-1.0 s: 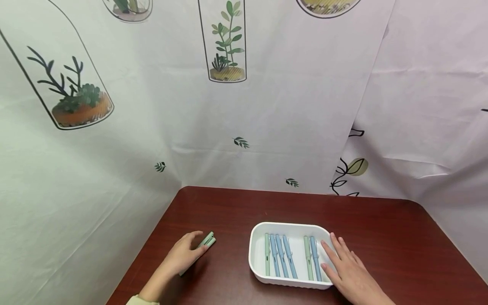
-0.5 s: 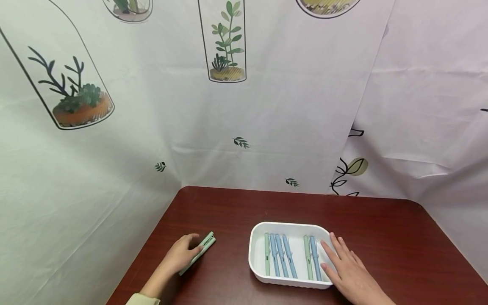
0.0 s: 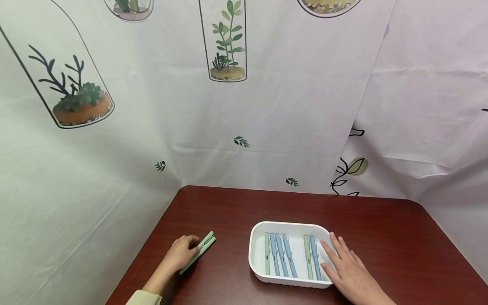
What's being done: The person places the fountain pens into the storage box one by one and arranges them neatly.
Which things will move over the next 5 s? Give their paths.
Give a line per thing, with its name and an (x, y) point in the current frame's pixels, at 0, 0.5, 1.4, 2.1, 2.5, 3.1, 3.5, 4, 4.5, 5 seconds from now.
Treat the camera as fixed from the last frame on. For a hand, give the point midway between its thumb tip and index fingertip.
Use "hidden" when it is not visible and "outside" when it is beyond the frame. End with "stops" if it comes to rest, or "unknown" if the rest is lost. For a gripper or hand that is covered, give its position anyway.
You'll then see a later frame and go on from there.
light green fountain pen: (198, 247) (198, 247) (198, 247) (200, 242) (212, 240) (239, 240) (259, 242) (275, 243) (284, 244) (291, 250)
left hand: (194, 247) (194, 249) (195, 249) (197, 242) (209, 240) (237, 241) (258, 242) (275, 245) (284, 245) (292, 251)

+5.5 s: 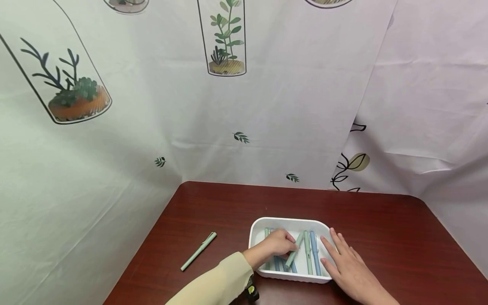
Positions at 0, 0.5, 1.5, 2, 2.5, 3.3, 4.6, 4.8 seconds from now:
light green fountain pen: (199, 251) (199, 251) (199, 251) (199, 251) (199, 251) (199, 251) (206, 248) (213, 248)
left hand: (296, 252) (299, 255) (270, 243) (242, 240) (219, 242) (198, 247) (202, 255) (209, 254)

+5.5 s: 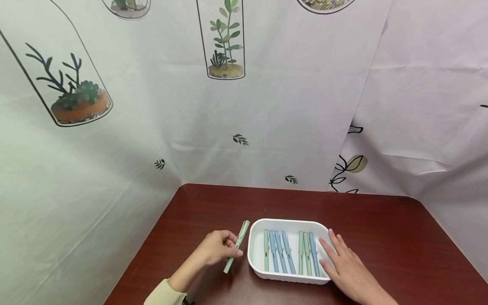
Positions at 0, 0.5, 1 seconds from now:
light green fountain pen: (236, 247) (257, 244) (272, 247)
left hand: (236, 253) (256, 250) (270, 253)

